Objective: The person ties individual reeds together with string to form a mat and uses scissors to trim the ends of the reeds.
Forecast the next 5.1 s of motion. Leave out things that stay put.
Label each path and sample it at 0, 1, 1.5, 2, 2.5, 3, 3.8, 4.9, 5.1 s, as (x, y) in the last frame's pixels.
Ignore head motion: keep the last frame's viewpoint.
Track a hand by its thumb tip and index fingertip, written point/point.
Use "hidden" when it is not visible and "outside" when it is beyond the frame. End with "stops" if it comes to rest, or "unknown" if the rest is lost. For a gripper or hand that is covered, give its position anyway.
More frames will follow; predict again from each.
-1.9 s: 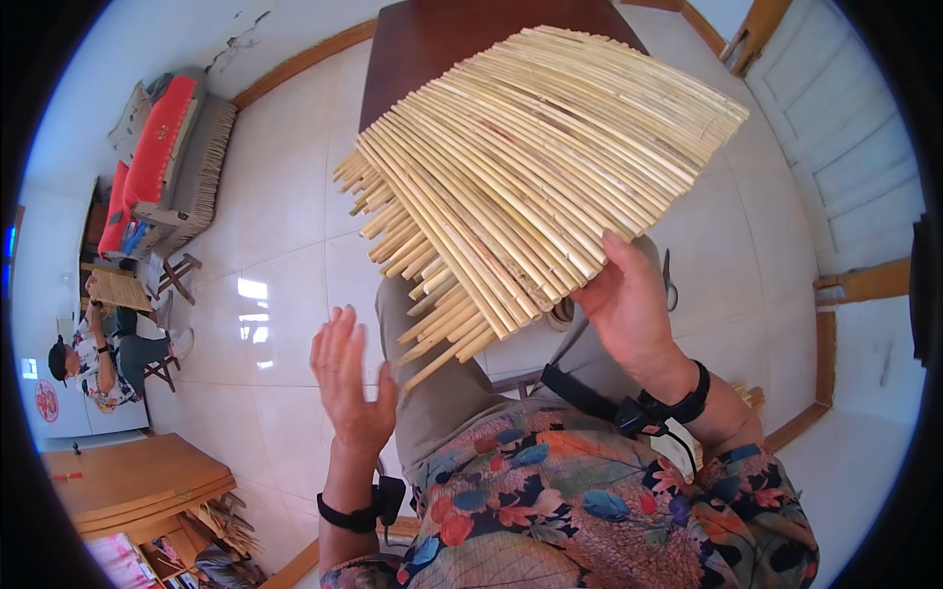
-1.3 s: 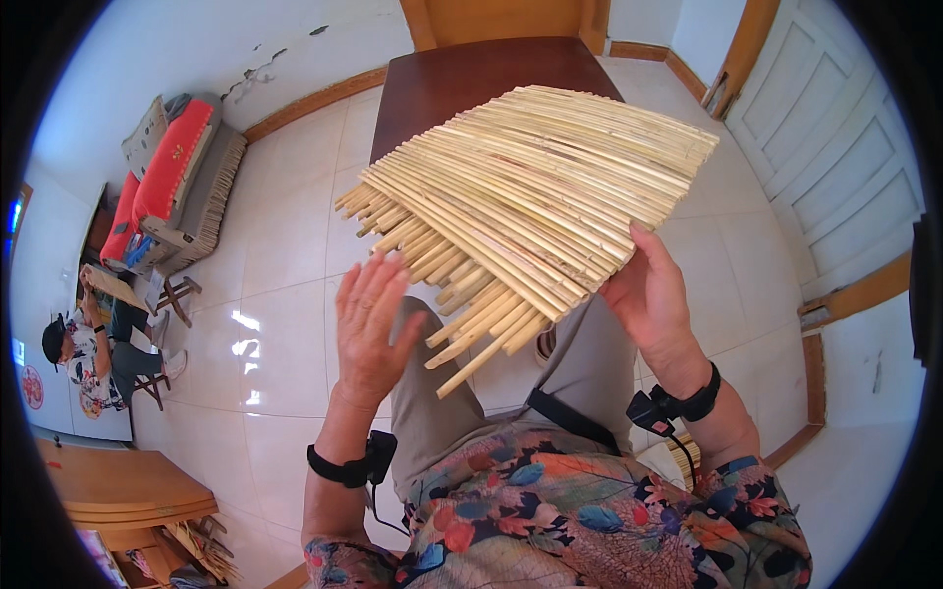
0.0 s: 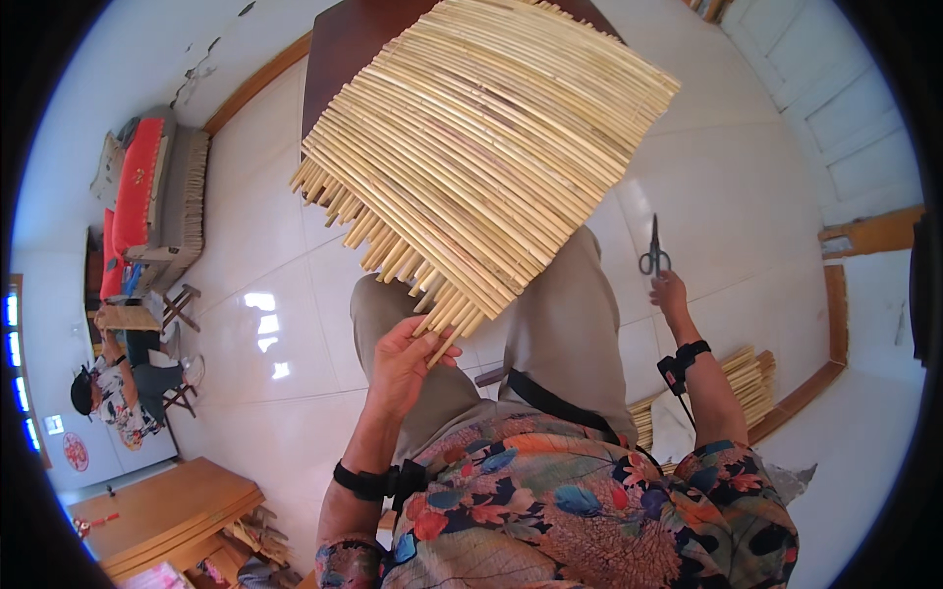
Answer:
reed mat: (479, 155) (486, 157) (495, 150) (499, 158) (476, 148) (471, 139) stops
blue-handled scissors: (654, 250) (641, 253) (643, 246) (634, 252) (556, 306) (377, 470) (416, 388) (383, 412) (391, 410)
left hand: (429, 332)/(440, 319) (427, 351)/(441, 348) (423, 360)/(440, 355) (439, 358)/(450, 344) (462, 316)/(468, 316) (478, 302)/(484, 309) (481, 302)/(493, 310) (468, 300)/(484, 311) (470, 302)/(485, 315)
right hand: (649, 279)/(654, 273) (641, 292)/(651, 275) (637, 281)/(650, 279) (636, 270)/(637, 274) (649, 352)/(641, 313) (561, 377)/(563, 354) (519, 349)/(518, 325) (529, 327)/(508, 319) (520, 331)/(506, 323)

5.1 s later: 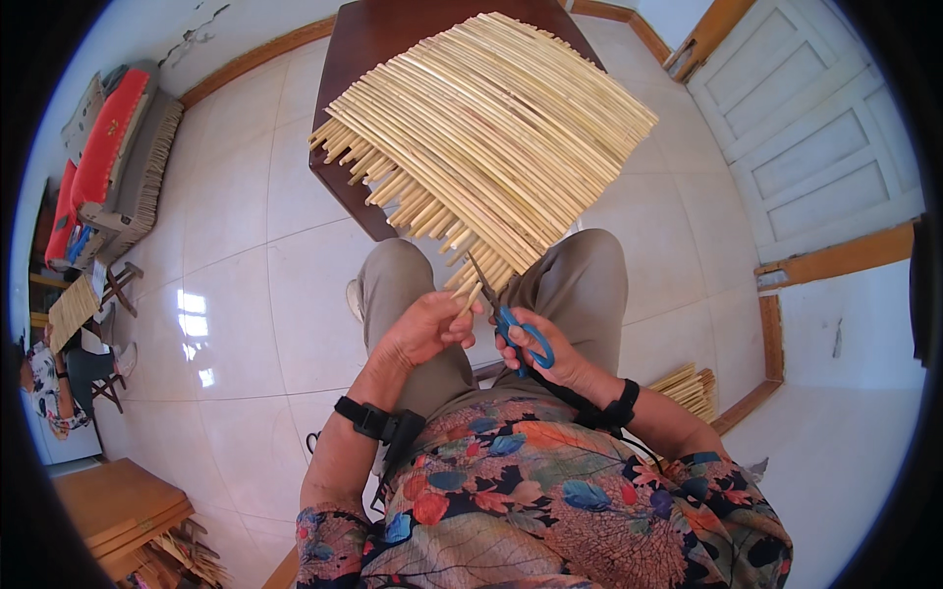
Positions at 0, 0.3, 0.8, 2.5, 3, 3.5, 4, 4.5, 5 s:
reed mat: (486, 140) (486, 142) (486, 140) (480, 139) (474, 139) (474, 137) (470, 140) stops
blue-handled scissors: (507, 318) (510, 328) (501, 318) (503, 314) (504, 302) (508, 299) (514, 306) (504, 294) (511, 296)
short reed offcut: (471, 299) (481, 325) hidden hidden hidden hidden hidden hidden hidden
left hand: (464, 297)/(477, 311) (471, 327)/(491, 330) (449, 269)/(461, 281) (466, 278)/(472, 294) (471, 267)/(477, 288) stops
right hand: (514, 326)/(493, 324) (519, 338)/(500, 335) (503, 326)/(488, 322) (492, 337)/(493, 319) (497, 315)/(487, 308) (500, 309)/(488, 307) (504, 326)/(503, 317) (492, 311)/(486, 306) (505, 308)/(493, 306)

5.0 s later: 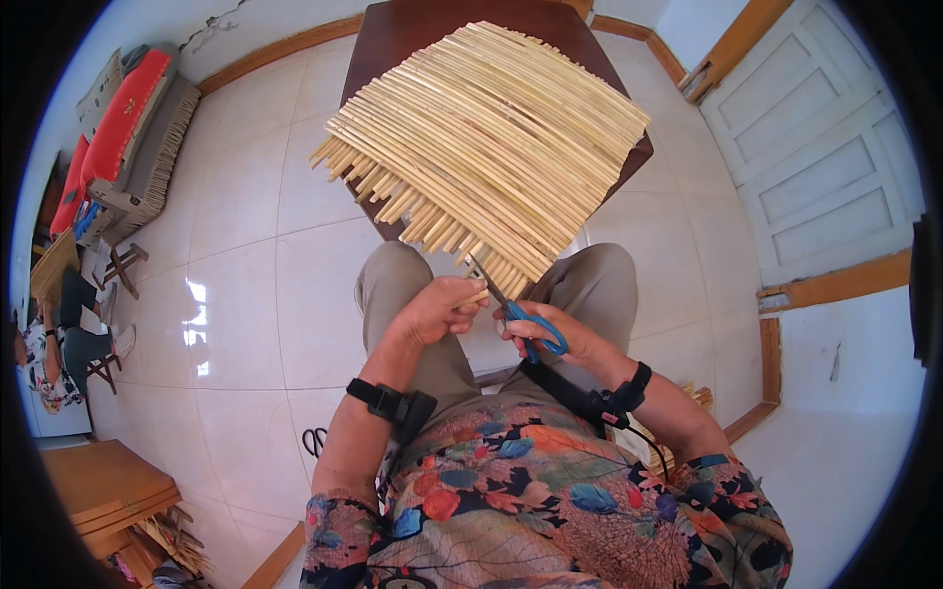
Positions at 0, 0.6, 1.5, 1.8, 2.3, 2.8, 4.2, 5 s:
reed mat: (482, 150) (482, 150) (482, 150) (478, 162) (468, 180) (470, 181) (448, 166) (454, 130)
blue-handled scissors: (516, 312) (514, 310) (622, 326) (607, 351) (595, 358) (584, 352) hidden hidden
left hand: (480, 279)/(483, 302) (474, 295)/(476, 317) (396, 330)/(406, 327) (485, 290)/(501, 290) (481, 288)/(497, 291) (469, 292)/(483, 298) (485, 307)/(478, 293) (496, 196)/(524, 155)
right hand: (509, 324)/(496, 320) (507, 324)/(495, 321) (610, 335)/(618, 330) (597, 361)/(608, 356) (590, 369)/(600, 359) (585, 361)/(591, 357) (570, 143)/(556, 137) (579, 174)/(555, 168)

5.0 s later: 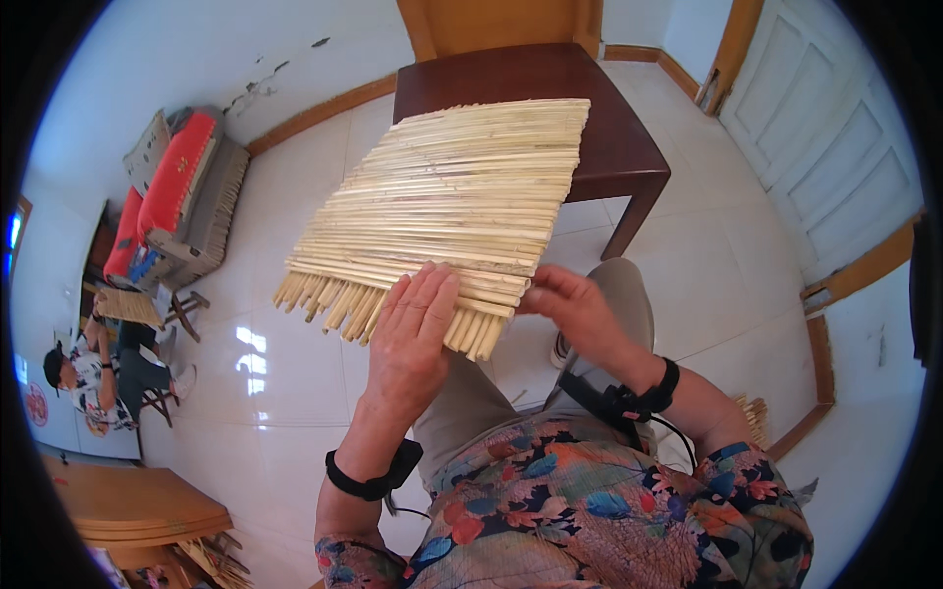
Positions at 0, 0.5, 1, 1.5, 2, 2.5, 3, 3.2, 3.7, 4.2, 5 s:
reed mat: (449, 221) (452, 222) (450, 232) (445, 228) (430, 222) (414, 165) (329, 168) (313, 160) (307, 152) (294, 168) (312, 160)
needle with thin string: hidden hidden hidden hidden hidden (485, 279) (318, 210) (268, 196) (245, 192) (431, 141) (307, 212)
left hand: (435, 322)/(451, 281) (446, 327)/(461, 286) (446, 337)/(448, 298) (458, 340)/(434, 297) (464, 342)/(423, 296) (392, 285)/(352, 245) (224, 239)/(235, 235) (195, 228)/(216, 233) (182, 237)/(207, 252) (171, 250)/(185, 233) (209, 256)/(200, 235)
right hand: (536, 280)/(515, 272) (510, 322)/(501, 314) (498, 340)/(489, 328) (492, 343)/(477, 325) (471, 333)/(465, 319) (516, 274)/(512, 267) (354, 216)/(347, 206) (317, 207)/(306, 193) (300, 203)/(290, 191) (458, 69)/(437, 61) (342, 203)/(345, 210)

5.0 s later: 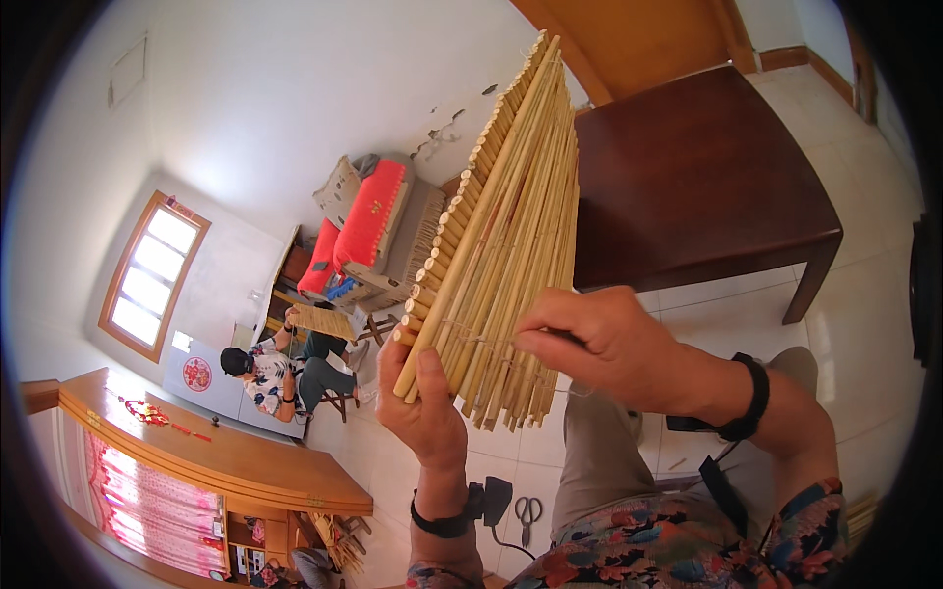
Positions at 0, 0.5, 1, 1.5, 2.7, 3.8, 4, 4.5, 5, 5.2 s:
reed mat: (501, 250) (504, 252) (506, 251) (505, 253) (510, 257) (515, 253) (516, 272) (514, 346) (524, 371) (522, 371)
needle with thin string: (501, 340) (463, 333) (468, 332) (468, 335) (478, 338) (482, 336) (490, 339) (477, 402) stops
left hand: (414, 351)/(404, 327) (430, 360)/(418, 336) (427, 360)/(419, 338) (427, 365)/(420, 342) (437, 369)/(428, 344) (445, 367)/(434, 342) (454, 368)/(439, 343) (432, 411)/(432, 395) (449, 413)/(456, 407) (455, 412)/(460, 406)
right hand: (530, 337)/(532, 337) (512, 348)/(498, 335) (519, 347)/(498, 329) (518, 349)/(495, 330) (528, 354)/(504, 332) (532, 357)/(513, 336) (538, 357)/(520, 337) (514, 412)/(498, 397) (498, 404)/(488, 394) (498, 405)/(488, 395)

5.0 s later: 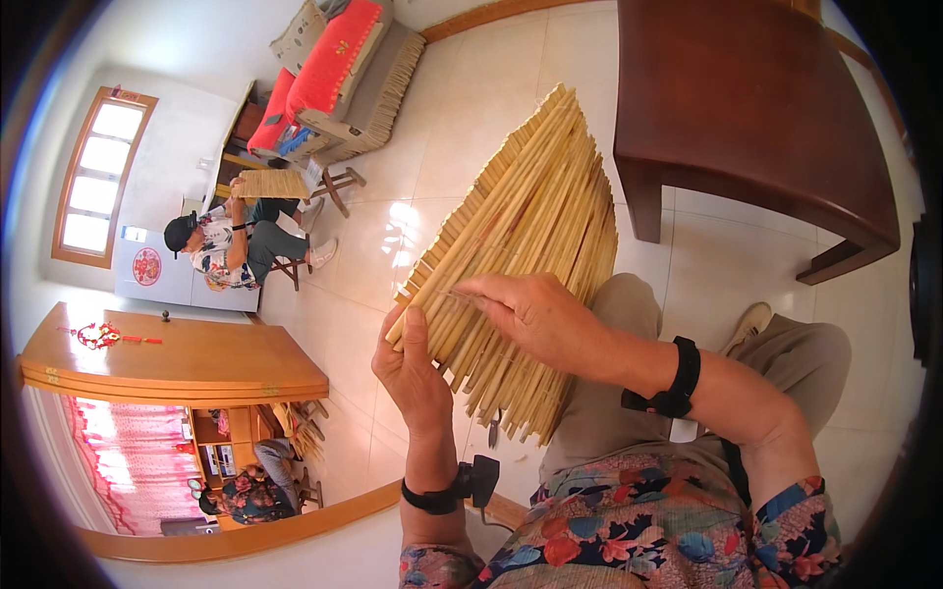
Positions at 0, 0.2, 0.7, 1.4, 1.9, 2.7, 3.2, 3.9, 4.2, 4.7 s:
reed mat: (519, 258) (516, 257) (526, 256) (530, 259) (579, 261) (573, 305) stops
needle with thin string: (449, 293) (452, 293) (462, 291) (477, 293) (591, 330) (645, 335) hidden hidden hidden hidden
left hand: (408, 311)/(417, 300) (415, 309)/(423, 296) (431, 306)/(439, 297) (453, 314)/(452, 297) (580, 354)/(557, 325) (630, 393)/(587, 336) (619, 400)/(594, 338) unknown
right hand: (480, 304)/(466, 286) (478, 304)/(464, 286) (486, 304)/(473, 288) (504, 301)/(485, 287) (620, 333)/(603, 325) (666, 338)/(646, 328) (665, 343)/(641, 330) (660, 350)/(636, 337) (645, 339)/(644, 337) (649, 329)/(643, 329)

